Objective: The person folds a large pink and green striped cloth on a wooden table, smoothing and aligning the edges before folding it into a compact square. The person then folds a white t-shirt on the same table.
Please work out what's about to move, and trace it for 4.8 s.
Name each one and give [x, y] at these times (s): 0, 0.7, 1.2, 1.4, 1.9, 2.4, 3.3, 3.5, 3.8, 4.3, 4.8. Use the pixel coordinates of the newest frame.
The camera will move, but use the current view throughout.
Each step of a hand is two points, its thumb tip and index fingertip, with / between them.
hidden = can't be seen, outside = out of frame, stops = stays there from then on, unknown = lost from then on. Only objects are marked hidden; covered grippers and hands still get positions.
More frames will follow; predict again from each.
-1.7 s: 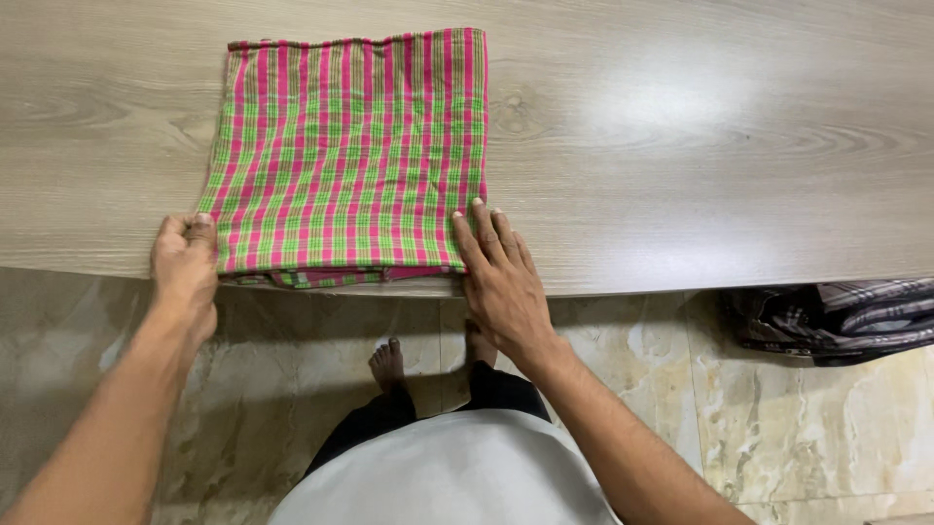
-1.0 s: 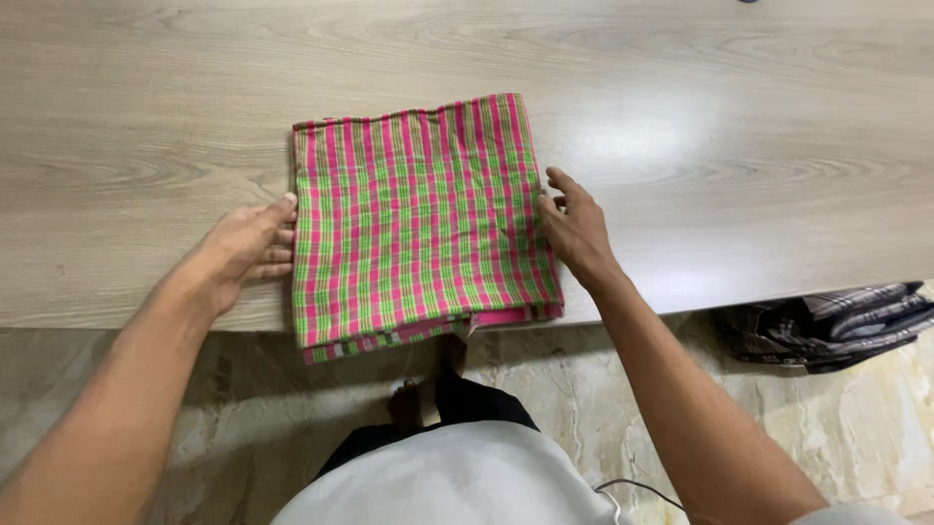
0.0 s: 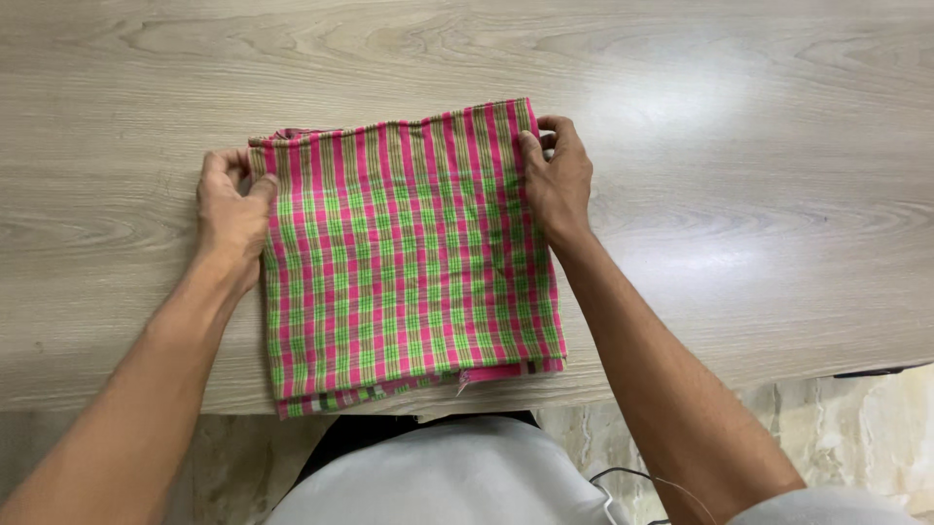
pink and green plaid cloth: [409, 255] [445, 247] [455, 248] [453, 238] [442, 232] [460, 283] stops
left hand: [270, 171]/[258, 154] [405, 192]/[364, 132] [408, 213]/[369, 157] [408, 206]/[370, 149] [402, 272]/[362, 215] [436, 297]/[413, 240] [305, 221]/[262, 180] [367, 189]/[341, 137] [417, 179]/[402, 127] [339, 165]/[308, 121] [378, 231]/[349, 179]
right hand: [526, 136]/[534, 128] [498, 175]/[535, 120] [464, 215]/[493, 156] [461, 198]/[492, 139] [484, 252]/[507, 196] [462, 286]/[469, 233] [551, 208]/[585, 170] [502, 183]/[525, 132] [465, 172]/[470, 122] [594, 170]/[623, 144] [559, 216]/[581, 167]

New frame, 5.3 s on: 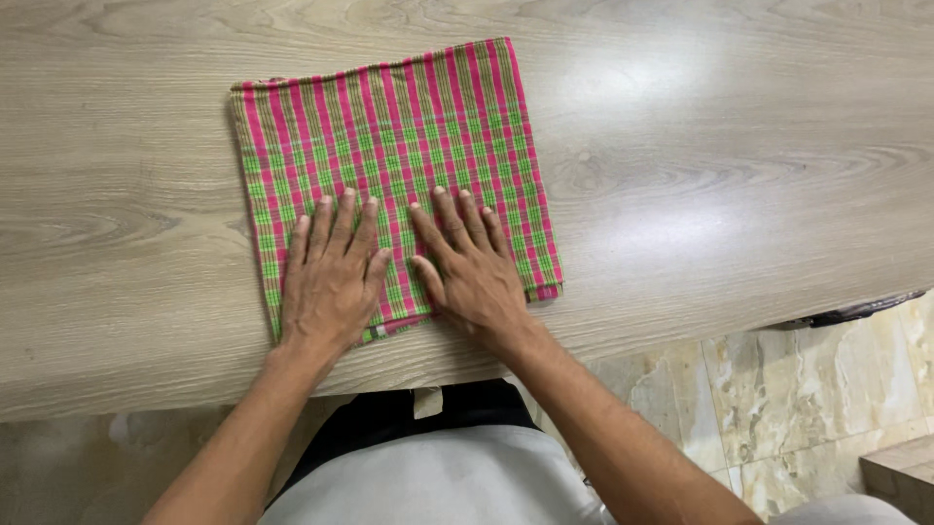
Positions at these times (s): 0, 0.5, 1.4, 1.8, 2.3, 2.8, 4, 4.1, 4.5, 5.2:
pink and green plaid cloth: [393, 194] [403, 246] [426, 207] [443, 189] [490, 234] [514, 244] [134, 467] [80, 511] outside outside
left hand: [386, 254]/[368, 202] [288, 273]/[215, 242] [405, 290]/[407, 291] [453, 311]/[471, 316] [380, 233]/[370, 233] [435, 227]/[430, 225] outside outside outside unknown
right hand: [418, 259]/[419, 205] [529, 232]/[565, 203] [552, 96]/[566, 61] [554, 203]/[606, 188] [557, 249]/[560, 233] [585, 240]/[600, 207] [245, 341]/[182, 225] [212, 363]/[115, 247] outside unknown

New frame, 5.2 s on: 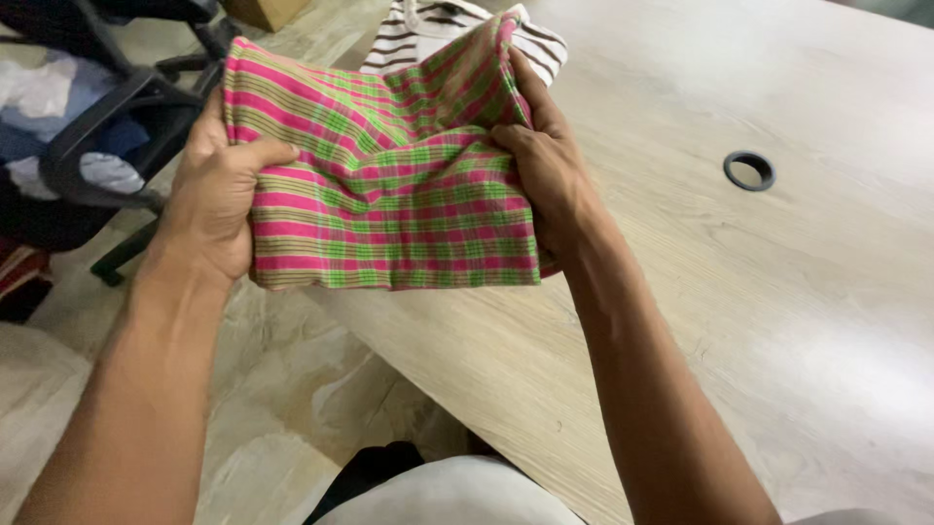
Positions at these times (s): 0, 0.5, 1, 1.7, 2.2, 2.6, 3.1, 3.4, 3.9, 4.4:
pink and green plaid cloth: [387, 172] [450, 92] [513, 181] [539, 226] stops
left hand: [297, 150]/[278, 72] [375, 46]/[390, 13] [421, 164]/[427, 170] [551, 173]/[552, 130] [557, 176]/[567, 145] [548, 189]/[544, 155] [533, 200]/[519, 168] [573, 215]/[572, 181] [484, 235]/[479, 210] [565, 244]/[582, 212]
right hand: [496, 136]/[507, 43] [554, 107]/[601, 61] [592, 260]/[587, 257] [608, 204]/[645, 189] [579, 188]/[610, 166] [581, 207]/[613, 190] [647, 270]/[685, 275] [594, 233]/[632, 218] [600, 310]/[632, 306] [589, 260]/[617, 235]

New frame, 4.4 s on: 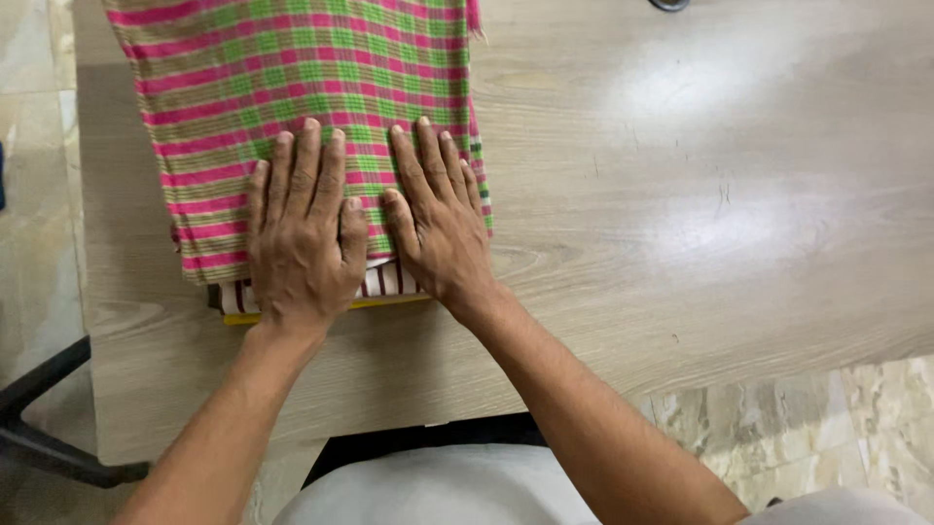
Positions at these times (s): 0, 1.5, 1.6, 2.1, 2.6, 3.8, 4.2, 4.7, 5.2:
left hand: [348, 199]/[332, 136] outside outside outside unknown
right hand: [392, 193]/[400, 131] outside outside outside unknown

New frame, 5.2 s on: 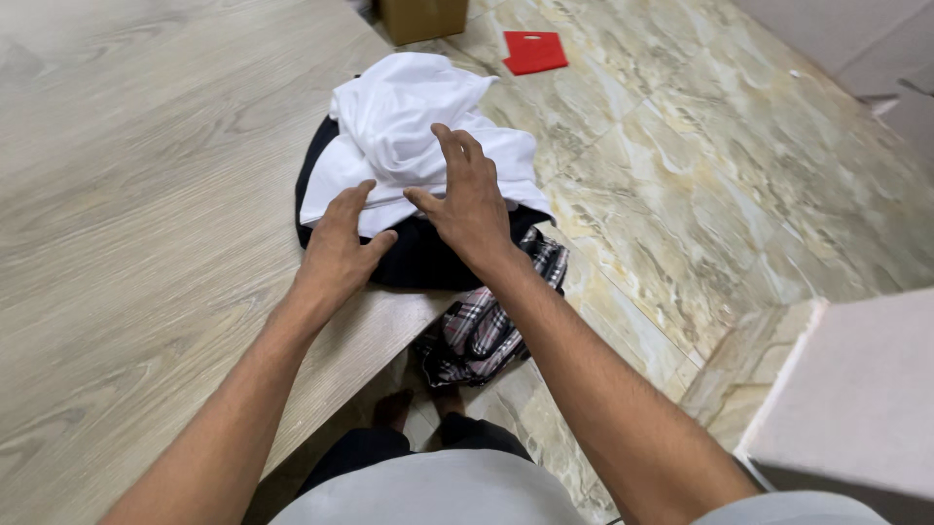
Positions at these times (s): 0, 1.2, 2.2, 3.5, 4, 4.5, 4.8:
white sleeveless t-shirt: [413, 139] [313, 222] [30, 402] outside outside outside outside
left hand: [394, 235]/[371, 181] [363, 219]/[324, 170] outside unknown
right hand: [413, 194]/[438, 131] [388, 157]/[363, 193] [277, 225]/[287, 158] unknown

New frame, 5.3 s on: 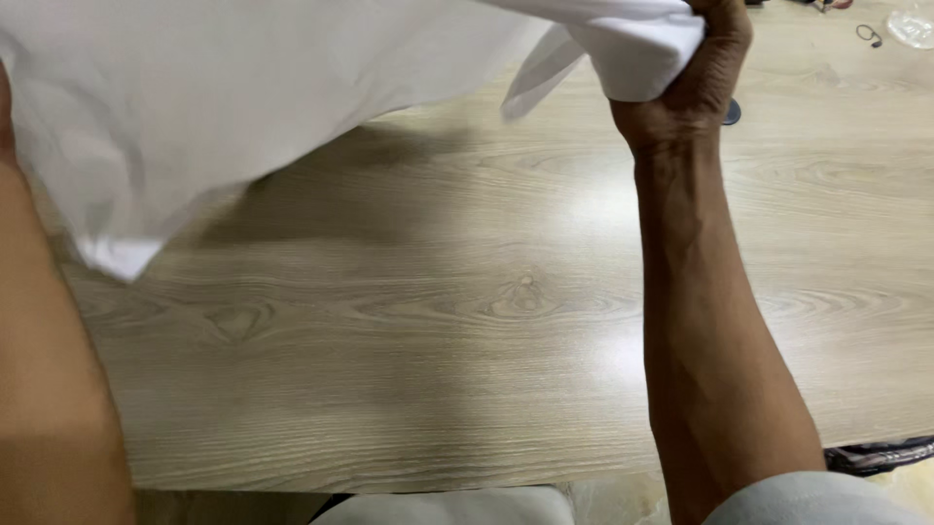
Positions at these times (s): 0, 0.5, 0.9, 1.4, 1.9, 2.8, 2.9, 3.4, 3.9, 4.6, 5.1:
white sleeveless t-shirt: [277, 73] [450, 127] [447, 96] [418, 121] [415, 140] [412, 201] [401, 215] [386, 213] [343, 202] [359, 197] [318, 183]
left hand: outside/[47, 18] [251, 176]/[254, 189] [286, 123]/[257, 113] [215, 182]/[196, 192] [180, 133]/[164, 123] [47, 256]/[63, 255] [44, 263]/[45, 258] [42, 280]/[22, 290] [127, 245]/[132, 244] outside outside
right hand: [701, 5]/outside [636, 195]/[630, 206] [636, 212]/[630, 220] [641, 216]/[634, 224] [489, 162]/[496, 135] [396, 276]/[418, 235] [422, 265]/[450, 226] [385, 348]/[427, 287] [575, 286]/[617, 297] unknown

